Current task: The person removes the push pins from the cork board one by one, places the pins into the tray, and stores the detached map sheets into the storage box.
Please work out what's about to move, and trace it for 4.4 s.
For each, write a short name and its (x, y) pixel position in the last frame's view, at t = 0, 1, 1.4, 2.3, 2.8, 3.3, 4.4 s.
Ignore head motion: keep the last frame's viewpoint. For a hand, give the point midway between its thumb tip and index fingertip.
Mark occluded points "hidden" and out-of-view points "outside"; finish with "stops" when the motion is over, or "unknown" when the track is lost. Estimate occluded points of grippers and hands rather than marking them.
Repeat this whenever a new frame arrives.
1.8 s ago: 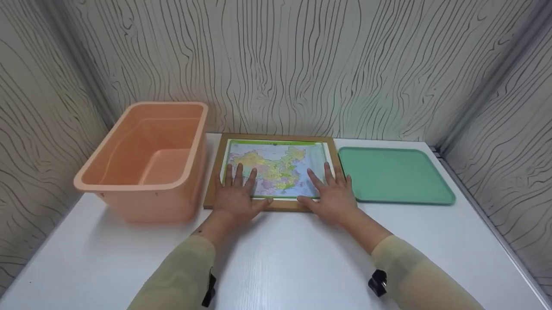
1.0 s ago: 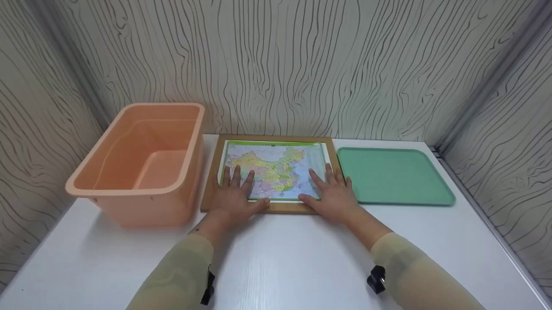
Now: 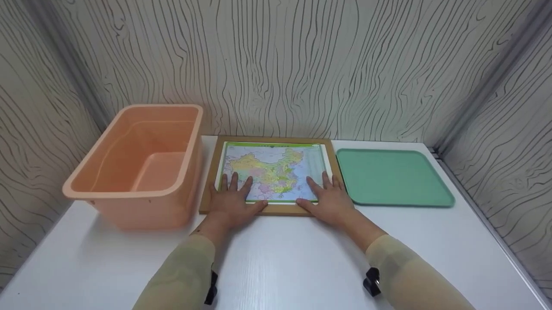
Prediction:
wood-framed cork board: (273, 174) (274, 178) (274, 180) (274, 190) (274, 194) (274, 198) (276, 206)
green-bordered map sheet: (273, 172) (273, 176) (273, 178) (273, 187) (273, 192) (274, 196) (275, 203)

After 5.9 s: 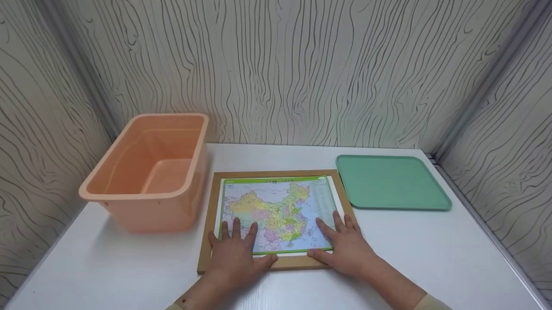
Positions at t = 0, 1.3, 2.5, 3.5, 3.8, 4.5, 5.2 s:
left hand: (273, 246) (280, 210) unknown

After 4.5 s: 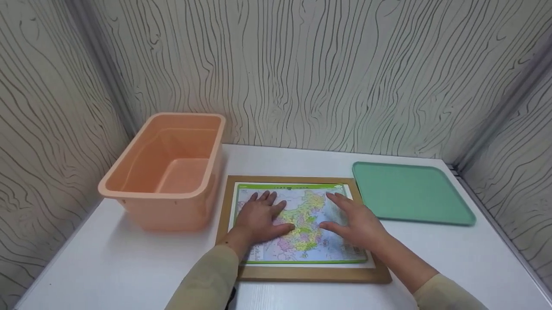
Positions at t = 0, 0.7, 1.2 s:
right hand: (330, 216) (318, 184) (310, 176)

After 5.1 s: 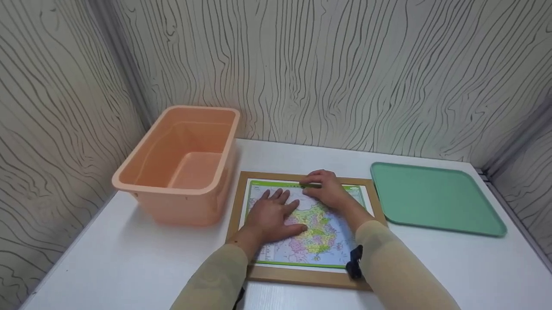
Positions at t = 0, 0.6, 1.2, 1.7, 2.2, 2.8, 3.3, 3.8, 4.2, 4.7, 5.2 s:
small dark push pin: (303, 187) (303, 187) (303, 187) (303, 187) (304, 187) (304, 187) (305, 187) (311, 183) (329, 180) (352, 181) (370, 183)
right hand: (309, 194) (309, 196) (309, 197) (310, 196) (312, 198) (312, 198) (313, 198) (318, 191) (337, 191) (360, 191) (376, 192)

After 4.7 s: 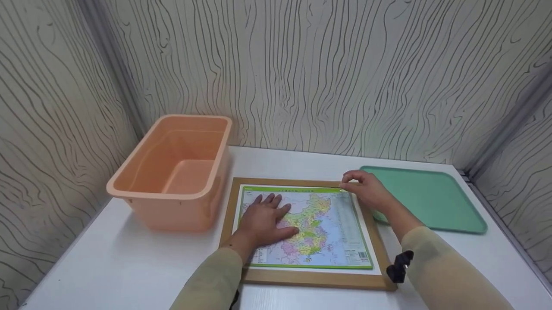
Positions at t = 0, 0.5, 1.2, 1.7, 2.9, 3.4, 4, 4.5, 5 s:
small dark push pin: (341, 183) (358, 185) (373, 190) (379, 194) (389, 199) stops
right hand: (349, 193) (364, 194) (379, 198) (385, 202) (395, 205) (397, 201) (386, 195) (376, 191) (365, 191)

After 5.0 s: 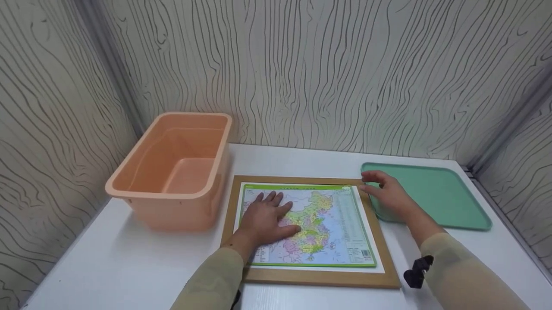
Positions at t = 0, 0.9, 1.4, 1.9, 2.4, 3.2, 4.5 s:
right hand: (368, 188) (359, 191) (357, 193) (354, 194) (346, 193) (347, 199) (353, 211)

